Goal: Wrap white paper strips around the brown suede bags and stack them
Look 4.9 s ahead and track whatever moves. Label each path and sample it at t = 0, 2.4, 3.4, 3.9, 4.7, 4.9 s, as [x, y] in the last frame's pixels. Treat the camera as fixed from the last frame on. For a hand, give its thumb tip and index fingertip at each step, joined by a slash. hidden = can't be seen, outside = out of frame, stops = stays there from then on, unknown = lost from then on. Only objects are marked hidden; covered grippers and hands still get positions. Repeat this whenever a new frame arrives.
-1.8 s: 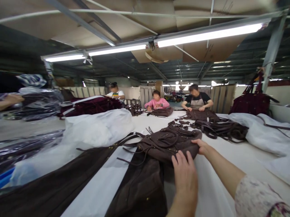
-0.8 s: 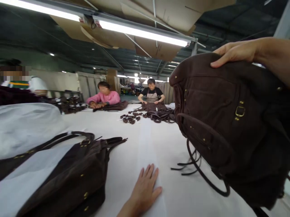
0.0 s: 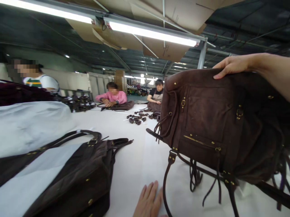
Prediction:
brown suede bag: [217, 124] [169, 169] [164, 159] [165, 155] [161, 158] [164, 154]
left hand: outside/[164, 191] [163, 196]/[154, 195] [155, 133]/[155, 133] [163, 130]/[162, 130] [150, 129]/[149, 122] [154, 128]/[155, 117]
right hand: [241, 53]/[235, 68] outside [168, 134]/[168, 132] [165, 128]/[162, 126] [166, 128]/[163, 126] [170, 127]/[168, 126]

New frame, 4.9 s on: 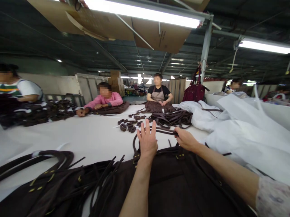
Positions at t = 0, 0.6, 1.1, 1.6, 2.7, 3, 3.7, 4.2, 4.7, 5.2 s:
brown suede bag: [174, 187] [189, 167] [188, 164] [187, 164] [175, 173] [167, 182] [167, 189] [167, 188] [172, 186] [171, 185]
small white paper tie: hidden hidden hidden [273, 106] [260, 125] [174, 150] [167, 147] [162, 135] [174, 130] [172, 134]
left hand: [154, 139]/[155, 122] [165, 128]/[162, 132] [173, 133]/[167, 128] [165, 127]/[163, 124] [166, 129]/[162, 127] [166, 132]/[163, 127] [165, 128]/[165, 130] [161, 127]/[162, 132] [170, 128]/[174, 130] [169, 129]/[171, 129]
right hand: [178, 136]/[174, 134] [256, 118]/[250, 121] [250, 135]/[252, 137] [258, 106]/[260, 112] [239, 120]/[240, 124] [165, 145]/[168, 145] [168, 144]/[169, 143] [170, 140]/[170, 136] [178, 132]/[177, 137] [173, 132]/[175, 135]

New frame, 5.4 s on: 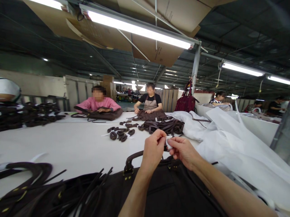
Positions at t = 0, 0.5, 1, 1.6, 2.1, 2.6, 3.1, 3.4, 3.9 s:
brown suede bag: [165, 196] [165, 197] [163, 198] [162, 199] [163, 202] outside outside outside outside
small white paper tie: [168, 143] [169, 139] [163, 136] [163, 133] [146, 145] stops
left hand: [163, 139]/[166, 140] [163, 138]/[166, 141] [159, 139]/[163, 141] [160, 141]/[165, 139] [148, 144]/[149, 130] [154, 142]/[150, 139] outside outside unknown
right hand: [167, 140]/[168, 144] [169, 133]/[168, 136] [163, 128]/[163, 131] [162, 121]/[162, 124] [163, 134]/[162, 132] outside outside outside unknown

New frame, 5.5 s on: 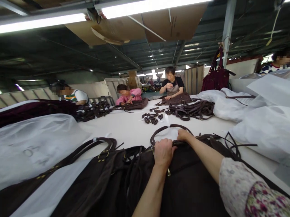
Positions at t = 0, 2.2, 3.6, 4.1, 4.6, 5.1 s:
brown suede bag: [188, 178] outside outside [203, 205] [199, 202] [195, 191]

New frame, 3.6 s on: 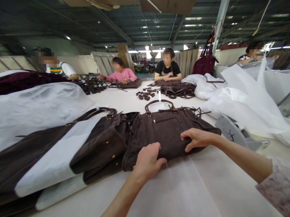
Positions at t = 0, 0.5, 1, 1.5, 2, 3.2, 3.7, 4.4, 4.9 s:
brown suede bag: [168, 136] [167, 133] [165, 131] [164, 130] [165, 127] [163, 126] [161, 126] [164, 126] [163, 128]
left hand: [164, 160]/[160, 153] [164, 147]/[162, 144] [173, 139]/[166, 139] [170, 138]/[165, 138] [166, 140]/[161, 136] [154, 146]/[162, 140] [164, 146]/[164, 145] [176, 136]/[180, 133] [175, 144]/[185, 138]
right hand: [188, 152]/[187, 144] [176, 142]/[179, 136] [192, 140]/[194, 132] [186, 141]/[182, 130] [182, 134]/[181, 130] [199, 129]/[191, 129] [197, 130]/[185, 128] [213, 135]/[207, 132] [210, 132]/[208, 134]

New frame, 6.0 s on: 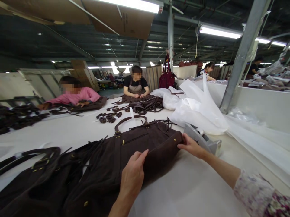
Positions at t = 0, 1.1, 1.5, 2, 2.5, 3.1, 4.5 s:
brown suede bag: [129, 160] [133, 162] [134, 160] [140, 157] [137, 156] stops
left hand: [141, 159]/[148, 150] [162, 164]/[158, 160] [164, 163]/[160, 155] [154, 191]/[155, 172] [168, 179]/[170, 161] [167, 173]/[171, 164] [156, 179]/[162, 167]
right hand: [178, 145]/[178, 138] [185, 149]/[183, 147] [170, 162]/[166, 149] [167, 156]/[169, 151] [170, 161]/[169, 148] [174, 154]/[170, 149] [188, 159]/[176, 155]

